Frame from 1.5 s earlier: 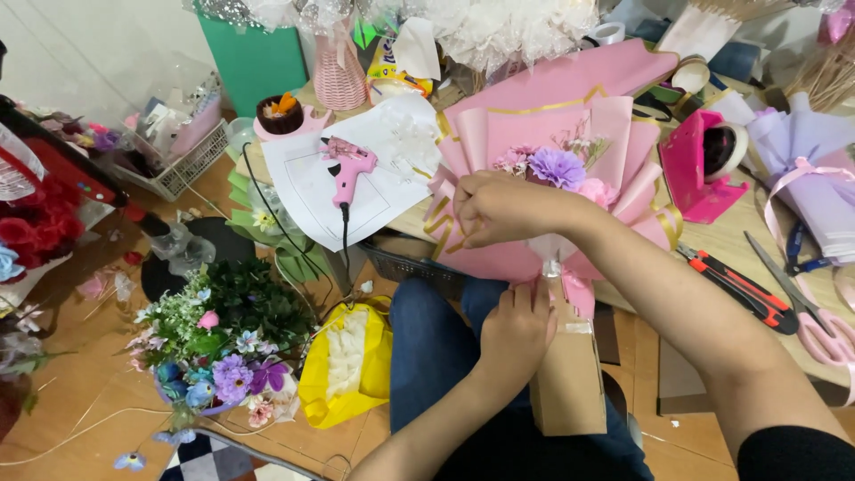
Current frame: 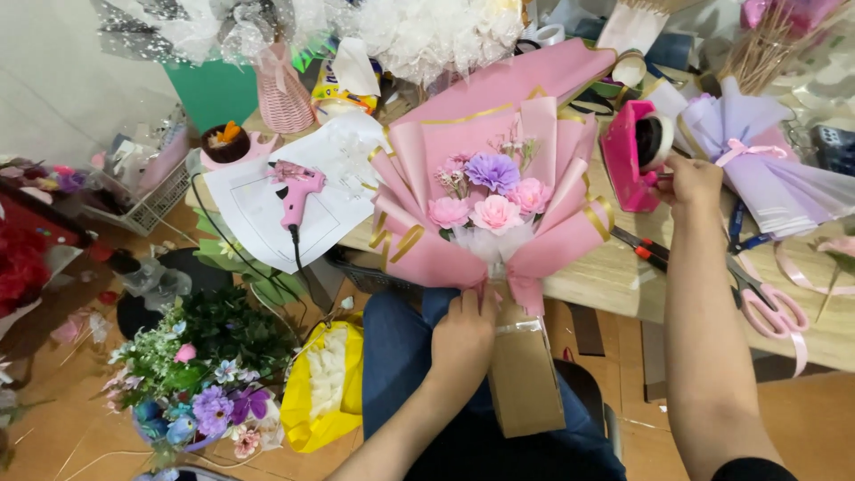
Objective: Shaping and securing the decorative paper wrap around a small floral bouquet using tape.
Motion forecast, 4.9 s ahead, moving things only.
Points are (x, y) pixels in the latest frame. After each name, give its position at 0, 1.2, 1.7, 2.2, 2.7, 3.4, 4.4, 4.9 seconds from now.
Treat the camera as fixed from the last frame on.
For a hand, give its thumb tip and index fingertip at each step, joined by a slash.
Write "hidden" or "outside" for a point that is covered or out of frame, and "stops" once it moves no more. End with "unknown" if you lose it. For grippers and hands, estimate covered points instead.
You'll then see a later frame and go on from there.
strip of clear tape: hidden (656, 177) (652, 177) (603, 210) (487, 280) hidden hidden hidden
left hand: (490, 298)/(487, 283) (481, 307)/(486, 278) (477, 309)/(484, 278) (488, 300)/(484, 283) (481, 304)/(481, 287) (477, 304)/(480, 297) (475, 304)/(481, 289) (482, 303)/(480, 276)
right hand: (663, 160)/(664, 167) (661, 183)/(654, 192) (652, 180)/(651, 198) (608, 216)/(612, 209) (486, 280)/(491, 278) (482, 280)/(490, 274) (490, 271)/(497, 266) (513, 246)/(505, 264)

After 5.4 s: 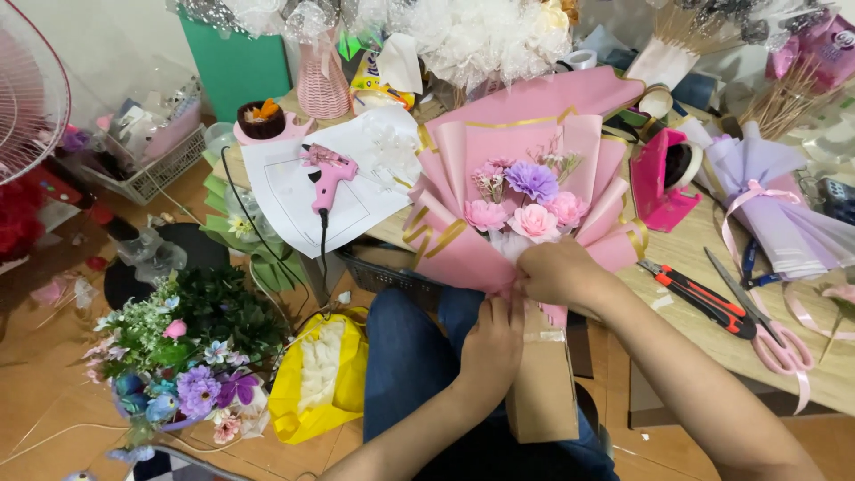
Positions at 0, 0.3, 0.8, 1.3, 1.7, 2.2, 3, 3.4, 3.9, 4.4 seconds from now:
left hand: (507, 316)/(514, 290) (506, 319)/(515, 289) (509, 317)/(515, 293) (508, 317)/(514, 293) (509, 305)/(512, 291) (507, 311)/(509, 286) (500, 314)/(505, 287) (499, 316)/(504, 293) (486, 306)/(484, 297) (491, 293)/(490, 297)
right hand: (530, 282)/(544, 290) (538, 279)/(541, 288) (521, 277)/(528, 266) (530, 256)/(529, 268) (544, 264)/(533, 282) (540, 264)/(534, 273) (538, 271)/(542, 268) (517, 309)/(507, 289) (500, 323)/(498, 295) (505, 325)/(503, 293)

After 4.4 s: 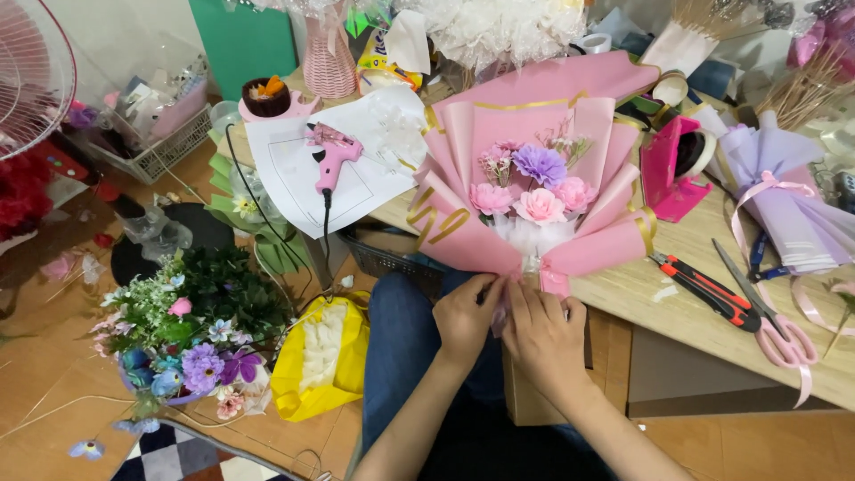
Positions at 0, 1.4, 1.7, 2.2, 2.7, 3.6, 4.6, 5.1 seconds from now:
pink-wrapped flower bouquet with cardboard base: (538, 222) (539, 224) (537, 223) (538, 223) (539, 223) (538, 221) (553, 220) (656, 270)
left hand: (500, 278)/(499, 283) (498, 279)/(499, 276) (495, 282)/(494, 281) (496, 277)/(488, 283) (480, 301)/(483, 296) (505, 305)/(503, 278) (544, 326)/(507, 269) (573, 348)/(567, 288)
right hand: (513, 311)/(512, 278) (512, 305)/(512, 277) (512, 306)/(509, 279) (514, 308)/(511, 279) (513, 311)/(512, 282) (515, 315)/(511, 281) (548, 393)/(570, 337) (743, 365)/(758, 337)

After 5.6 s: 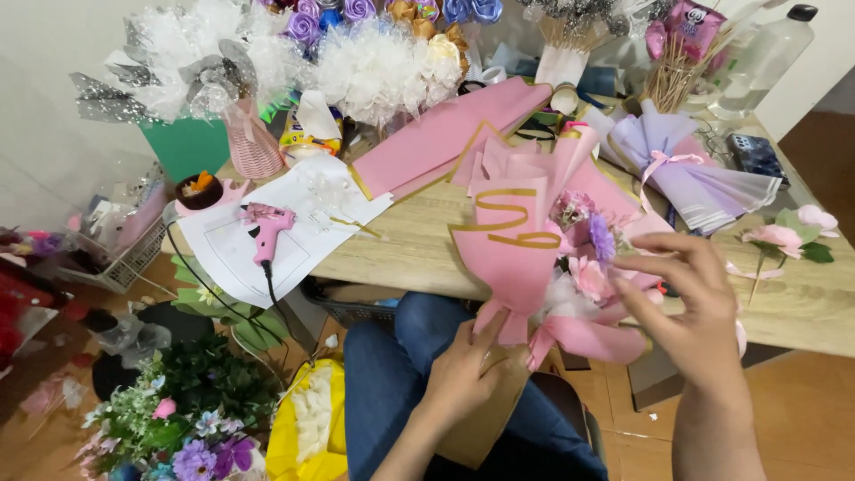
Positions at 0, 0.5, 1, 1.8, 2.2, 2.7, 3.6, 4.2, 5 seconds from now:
pink-wrapped flower bouquet with cardboard base: (554, 278) (543, 269) (474, 249) (454, 185) (476, 187) (477, 191) (476, 192) (474, 184) (462, 186)
strip of clear tape: hidden hidden hidden hidden hidden (610, 176) (597, 185) (611, 188) (435, 234)
left hand: (504, 365)/(505, 311) (503, 362)/(499, 309) (438, 346)/(416, 291) (447, 267)/(416, 237) (456, 264)/(433, 229) (456, 266)/(431, 235) (459, 264)/(434, 231) (454, 258)/(432, 225) (449, 270)/(429, 233)
right hand: (617, 280)/(619, 262) (486, 252)/(507, 239) (639, 140)/(642, 151) (608, 176)/(613, 189) (606, 175)/(608, 181) (611, 172)/(608, 183) (599, 196)/(601, 201) (629, 172)/(627, 183) (444, 259)/(436, 243)

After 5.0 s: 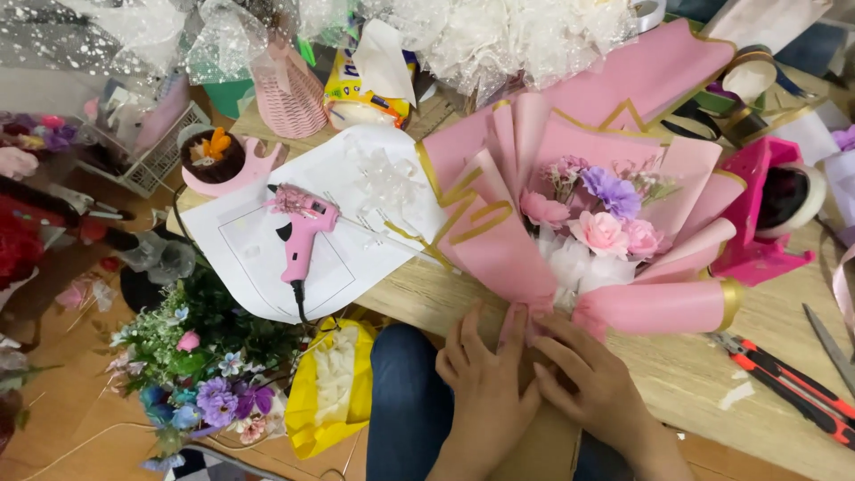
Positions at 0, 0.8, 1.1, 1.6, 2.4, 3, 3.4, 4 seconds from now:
strip of clear tape: (532, 321) (525, 304) (524, 304) (515, 303) (518, 300) (498, 295) (516, 301) (518, 302)
left hand: (539, 369)/(521, 308) (520, 311)/(522, 301) (519, 313)/(522, 304) (518, 323)/(498, 289) (509, 308)/(506, 308) (480, 295)/(477, 301) (510, 304)/(504, 303) (518, 300)/(504, 299)
right hand: (540, 364)/(533, 340) (546, 307)/(530, 313) (540, 311)/(520, 309) (537, 313)/(517, 309) (539, 317)/(534, 288) (538, 314)/(534, 294) (535, 316)/(529, 295) (525, 324)/(521, 303)

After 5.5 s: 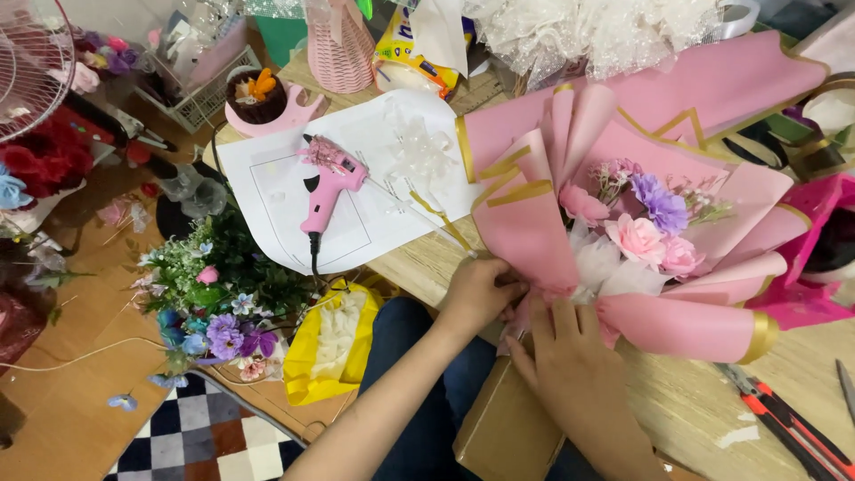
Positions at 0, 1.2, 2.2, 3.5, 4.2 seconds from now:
pink-wrapped flower bouquet with cardboard base: (619, 257) (623, 258) (618, 256) (582, 246) (592, 249)
left hand: (524, 287)/(517, 296) (529, 292)/(523, 279) (478, 251)/(470, 249) (545, 344)/(509, 295) (541, 337)/(520, 295)
right hand: (515, 336)/(539, 294) (523, 329)/(545, 301) (570, 319)/(568, 295) (476, 211)/(477, 201) (573, 300)/(568, 279)

